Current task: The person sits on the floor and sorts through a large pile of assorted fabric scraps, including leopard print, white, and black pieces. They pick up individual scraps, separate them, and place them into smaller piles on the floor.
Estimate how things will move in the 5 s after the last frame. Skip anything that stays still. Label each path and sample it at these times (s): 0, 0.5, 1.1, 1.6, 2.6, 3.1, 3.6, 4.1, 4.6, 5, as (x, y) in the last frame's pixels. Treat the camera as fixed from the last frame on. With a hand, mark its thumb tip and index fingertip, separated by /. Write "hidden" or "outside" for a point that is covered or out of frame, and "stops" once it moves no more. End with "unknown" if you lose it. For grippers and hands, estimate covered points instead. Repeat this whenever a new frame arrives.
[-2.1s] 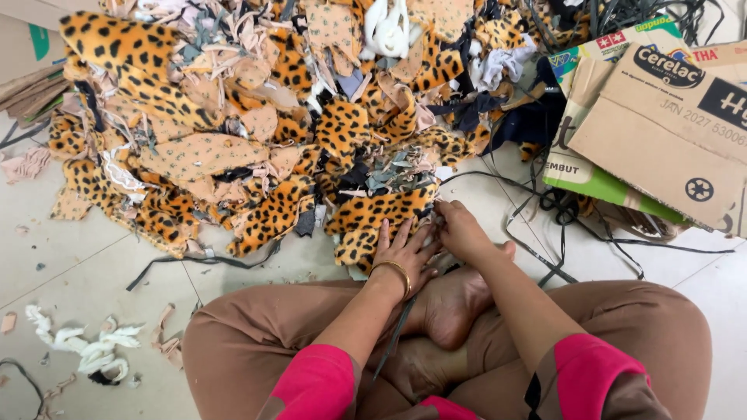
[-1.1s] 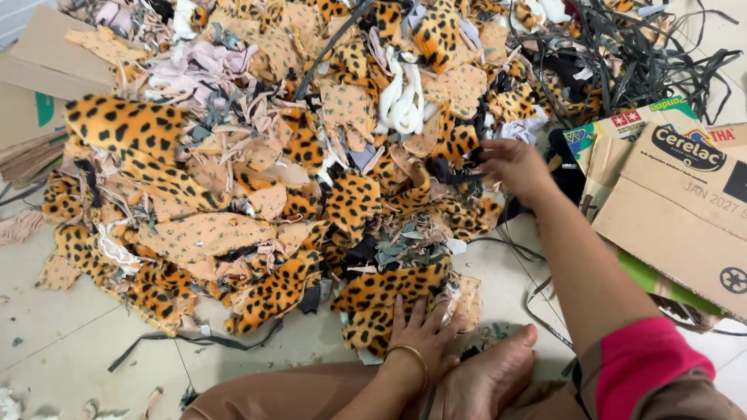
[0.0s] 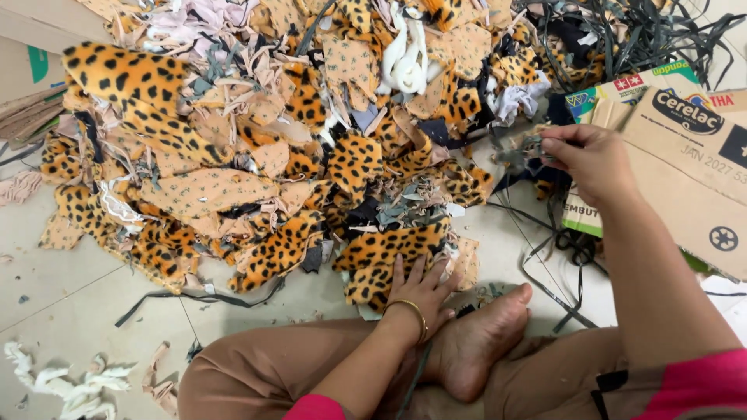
navy blue fabric piece: (531, 170) (505, 182) (492, 191) (492, 191) (482, 211) (581, 135) (570, 121) stops
bunch of grey and tan scraps: (518, 149) (519, 240) (461, 246) (465, 254) (463, 278) (463, 278) (463, 278) hidden hidden hidden
thin black strap: hidden hidden hidden hidden (533, 232) (474, 253) (585, 175) (639, 164) stops
left hand: (455, 309)/(459, 274) (452, 291)/(446, 277) (449, 296)/(462, 273) (447, 301)/(454, 273) (440, 289)/(439, 272) (439, 289)/(438, 271) (436, 288)/(441, 273) (441, 289)/(438, 272) (448, 291)/(449, 265) (444, 287)/(446, 254)
right hand: (546, 145)/(545, 138) (563, 250)/(556, 235) (461, 275)/(458, 263) (461, 254)/(467, 244) (462, 256)/(455, 238) (484, 235)/(486, 226) (609, 169)/(610, 176) (463, 284)/(473, 270) (475, 262)/(466, 249) (476, 217)/(478, 198)

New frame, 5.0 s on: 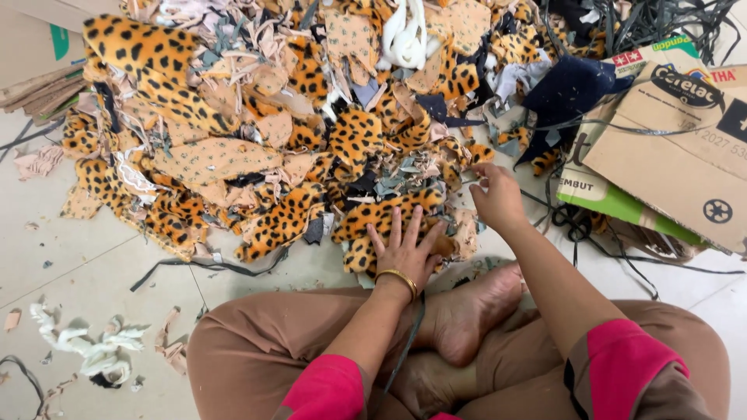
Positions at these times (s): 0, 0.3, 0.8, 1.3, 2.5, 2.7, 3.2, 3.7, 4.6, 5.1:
small leopard print scrap: (480, 154) (458, 153) (489, 148) (427, 175) (439, 176) (432, 174) (440, 167) (445, 170) (429, 168) (428, 168)
left hand: (439, 254)/(441, 223) (437, 253)/(439, 221) (445, 257)/(445, 222) (393, 238)/(363, 194) (400, 246)/(391, 213) stops
right hand: (472, 188)/(474, 171) (467, 166)/(444, 142) (500, 153)/(495, 136) (433, 184)/(427, 168) (449, 156)/(451, 156) (410, 173)/(432, 170) (424, 176)/(431, 160) (434, 169)/(458, 158) (403, 189)/(411, 171) (467, 160)/(459, 146)

